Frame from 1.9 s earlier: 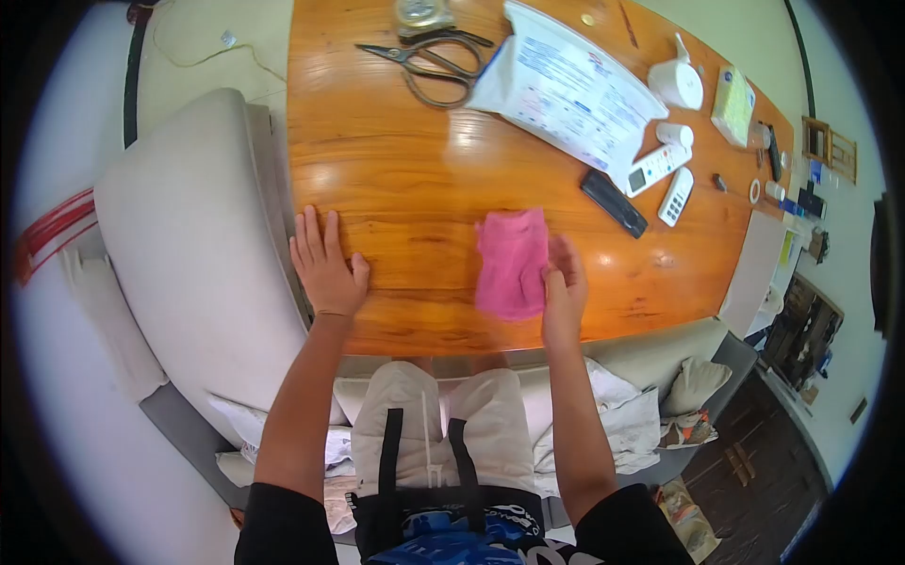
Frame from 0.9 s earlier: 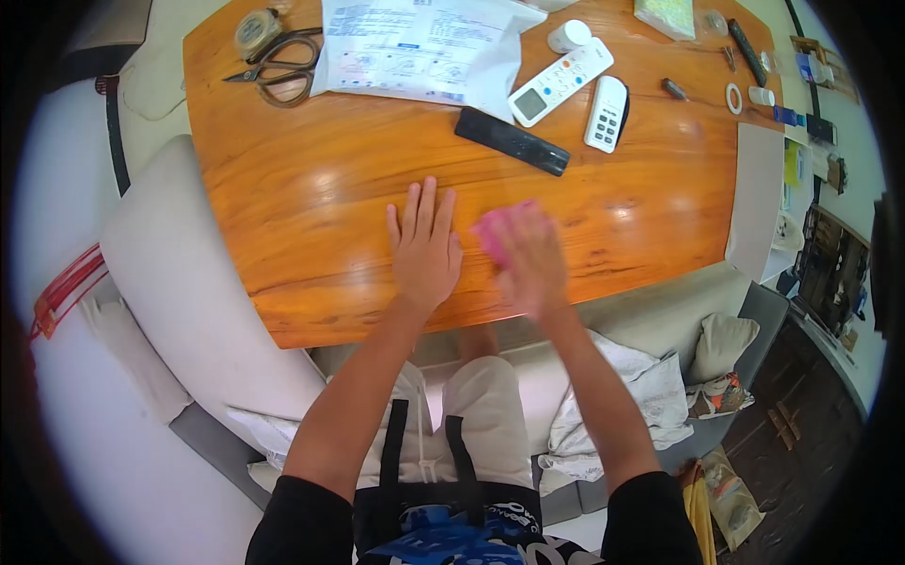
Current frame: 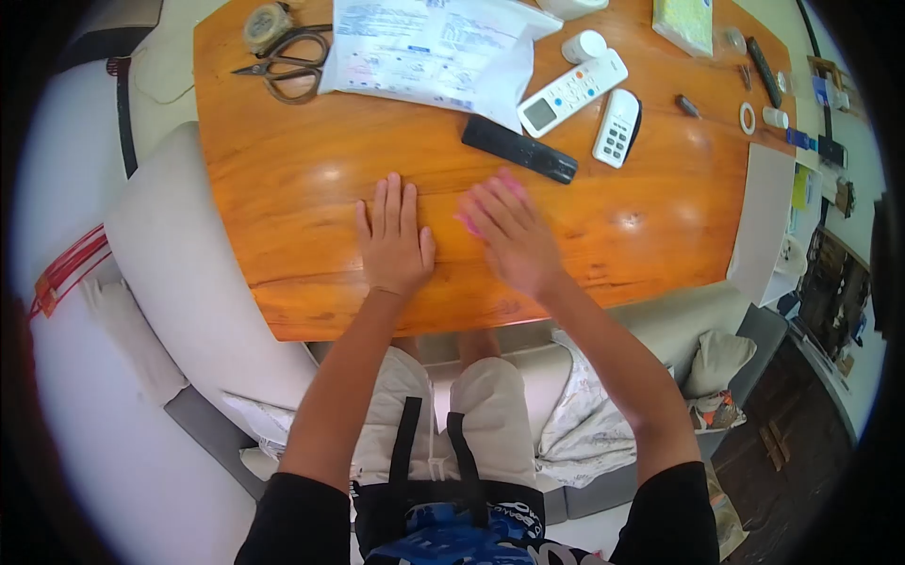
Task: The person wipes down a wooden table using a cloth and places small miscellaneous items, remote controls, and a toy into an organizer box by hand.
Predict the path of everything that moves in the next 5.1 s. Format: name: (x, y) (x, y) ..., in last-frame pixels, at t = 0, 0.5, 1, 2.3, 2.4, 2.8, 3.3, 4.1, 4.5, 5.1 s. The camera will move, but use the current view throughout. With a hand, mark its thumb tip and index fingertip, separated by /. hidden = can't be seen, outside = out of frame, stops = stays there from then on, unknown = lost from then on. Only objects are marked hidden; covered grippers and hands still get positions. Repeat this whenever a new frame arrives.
pink cloth: (493, 206) (460, 306) (474, 310) stops
flat black rectangular case: (519, 148) (519, 148) (525, 188) (664, 255) (684, 250) (747, 246) (770, 258) (777, 211) (768, 187) (768, 192)
left hand: (420, 227)/(409, 185) (398, 217)/(402, 178) (484, 202)/(486, 159) (647, 286)/(656, 249) (673, 268)/(677, 236) (749, 266)/(751, 239) (769, 274)/(776, 255) (789, 242)/(795, 228) (779, 242)/(783, 228) (748, 234)/(752, 215)
right hand: (491, 233)/(471, 200) (482, 319)/(475, 281) (561, 211)/(574, 173) (655, 262)/(658, 239) (675, 262)/(680, 236) (736, 269)/(747, 236) (763, 281)/(774, 252) (771, 233)/(790, 207) (762, 212)/(782, 186) (780, 251)/(792, 229)

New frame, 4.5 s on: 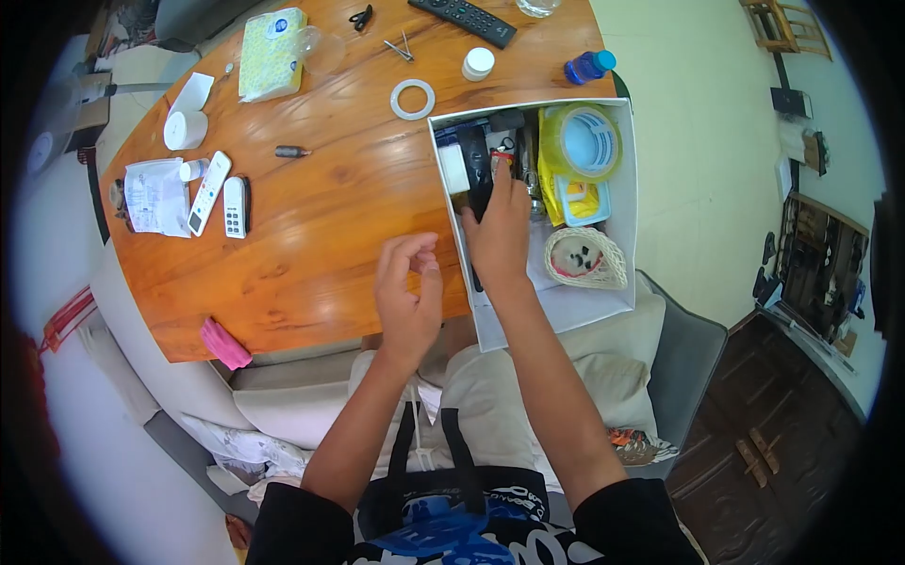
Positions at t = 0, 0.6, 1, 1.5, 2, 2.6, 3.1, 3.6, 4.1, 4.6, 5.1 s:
small white remote with black strap: (235, 206) (235, 206) (235, 206) (235, 208) (247, 222) (253, 248) (312, 256) (415, 285) (537, 276) (571, 223) (577, 213)
left hand: (428, 262)/(432, 238) (344, 268)/(339, 242) (270, 279)/(257, 255) (233, 235)/(219, 214) (250, 247)/(231, 219) (233, 260)/(220, 241) (284, 257)/(298, 214) (416, 299)/(392, 214) (561, 266)/(549, 224) (555, 228)/(556, 200) (561, 225)/(552, 200)
right hand: (472, 214)/(504, 161) (393, 280)/(384, 245) (295, 274)/(291, 239) (245, 231)/(262, 202) (248, 235)/(254, 221) (316, 250)/(323, 236) (323, 296)/(334, 243) (463, 326)/(486, 277) (532, 301)/(550, 249) (564, 249)/(569, 229) (552, 242)/(567, 234)

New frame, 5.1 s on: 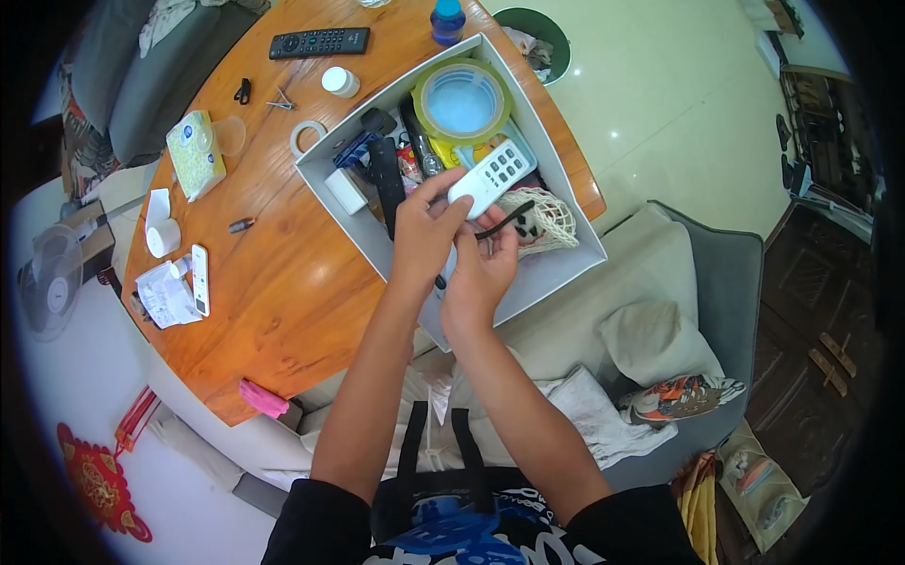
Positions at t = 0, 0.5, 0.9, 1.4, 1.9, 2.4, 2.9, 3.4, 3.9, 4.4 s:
small dark gray cylinder: (240, 225) (240, 225) (240, 225) (240, 225) (240, 225) (269, 253) (321, 287) (431, 233) (425, 220) (385, 228)
left hand: (469, 200)/(457, 176) (446, 190)/(445, 173) (410, 245)/(412, 208) (291, 287)/(273, 250) (241, 255)/(222, 229) (266, 264)/(258, 251) (327, 296)/(306, 276) (418, 270)/(390, 224) (432, 245)/(411, 222) (381, 291)/(374, 237)
right hand: (464, 221)/(487, 205) (451, 225)/(476, 196) (453, 265)/(481, 233) (280, 295)/(276, 251) (258, 235)/(257, 210) (270, 254)/(269, 244) (316, 301)/(315, 281) (439, 247)/(442, 235) (435, 237)/(433, 215) (416, 270)/(408, 243)

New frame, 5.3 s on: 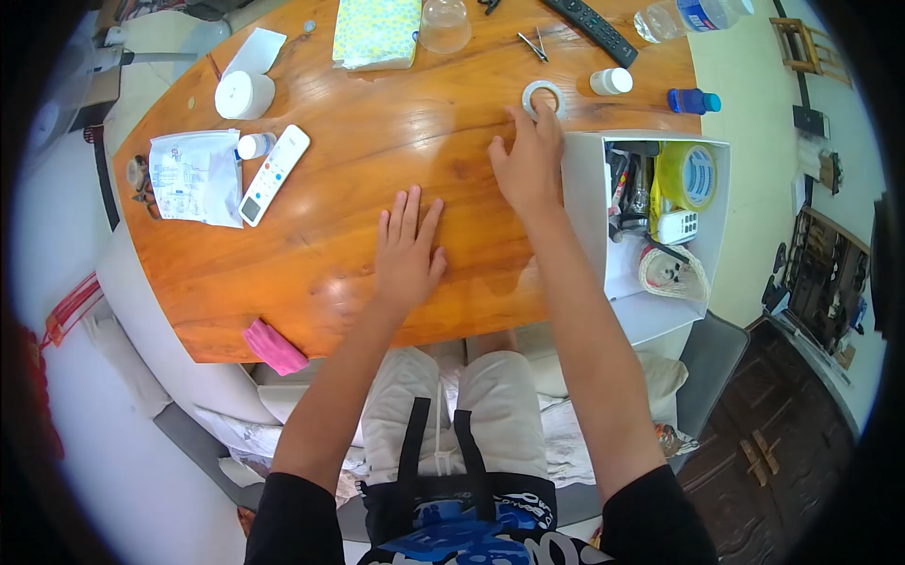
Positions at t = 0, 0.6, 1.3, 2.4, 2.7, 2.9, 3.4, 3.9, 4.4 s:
thin white tape roll: (543, 100) (466, 204) (647, 287) (686, 229) stops
small white pill bottle: (611, 82) (611, 82) (611, 82) (611, 82) (611, 82) (611, 82) (607, 81) (692, 112) (641, 287)
left hand: (437, 248)/(437, 200) (445, 248)/(441, 196) (634, 317)/(660, 302) (677, 255)/(698, 240) (649, 237)/(674, 219) (638, 172)/(658, 137) (594, 79)/(599, 53) (688, 104)/(703, 84) (655, 296)/(662, 261)
right hand: (506, 133)/(517, 108) (467, 236)/(466, 221) (640, 325)/(652, 316) (688, 291)/(704, 281) (657, 265)/(674, 249) (675, 187)/(688, 173) (622, 89)/(623, 70) (687, 114)/(705, 80) (630, 294)/(651, 266)

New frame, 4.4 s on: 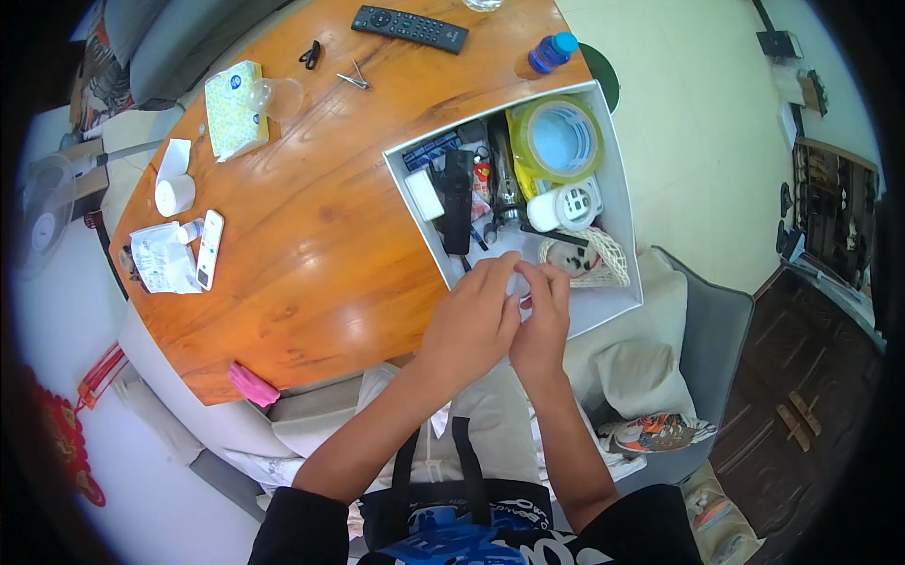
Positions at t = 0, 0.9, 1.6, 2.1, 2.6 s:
small white pill bottle: (519, 288) (519, 253) stops
clear plastic cup: (279, 99) (279, 99) (279, 99) (279, 99) (279, 140)
left hand: (513, 299)/(516, 257) (529, 292)/(522, 250) (371, 291)/(374, 272) (261, 165)/(243, 129) (251, 195)/(240, 150)
right hand: (507, 298)/(519, 263) (512, 296)/(535, 255) (396, 312)/(385, 277) (274, 141)/(293, 100) (270, 179)/(283, 123)

